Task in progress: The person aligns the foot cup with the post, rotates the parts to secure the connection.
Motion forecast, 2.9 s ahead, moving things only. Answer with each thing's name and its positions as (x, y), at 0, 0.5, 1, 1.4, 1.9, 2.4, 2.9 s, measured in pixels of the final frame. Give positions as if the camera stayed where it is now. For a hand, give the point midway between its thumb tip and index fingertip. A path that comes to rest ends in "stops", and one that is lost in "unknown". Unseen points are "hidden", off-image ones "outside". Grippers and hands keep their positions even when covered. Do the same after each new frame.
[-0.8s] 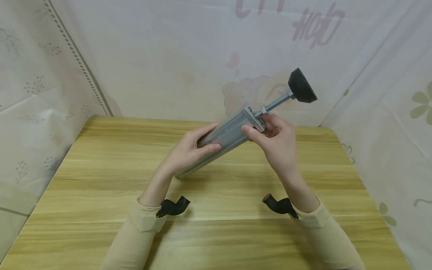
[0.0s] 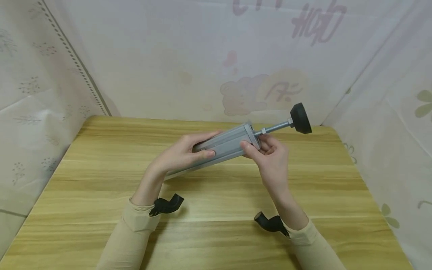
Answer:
silver aluminum post: (211, 151) (211, 154) (208, 154) (210, 156) (206, 157) (202, 159) (200, 160)
black foot cup with threaded rod: (296, 121) (294, 127) (296, 130) (296, 132) (294, 135) (290, 141) (289, 150)
left hand: (213, 143) (215, 146) (217, 146) (221, 152) (216, 153) (212, 160) (212, 164)
right hand: (241, 139) (241, 143) (244, 144) (245, 145) (243, 147) (241, 152) (243, 157)

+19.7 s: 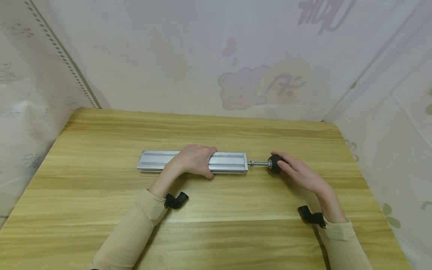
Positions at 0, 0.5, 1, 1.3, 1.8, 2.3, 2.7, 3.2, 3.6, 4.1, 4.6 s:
right hand: (269, 158) (269, 167) (270, 166) (270, 162) (270, 157) (271, 166) (271, 164) (271, 161) (270, 165) (269, 165) (270, 159)

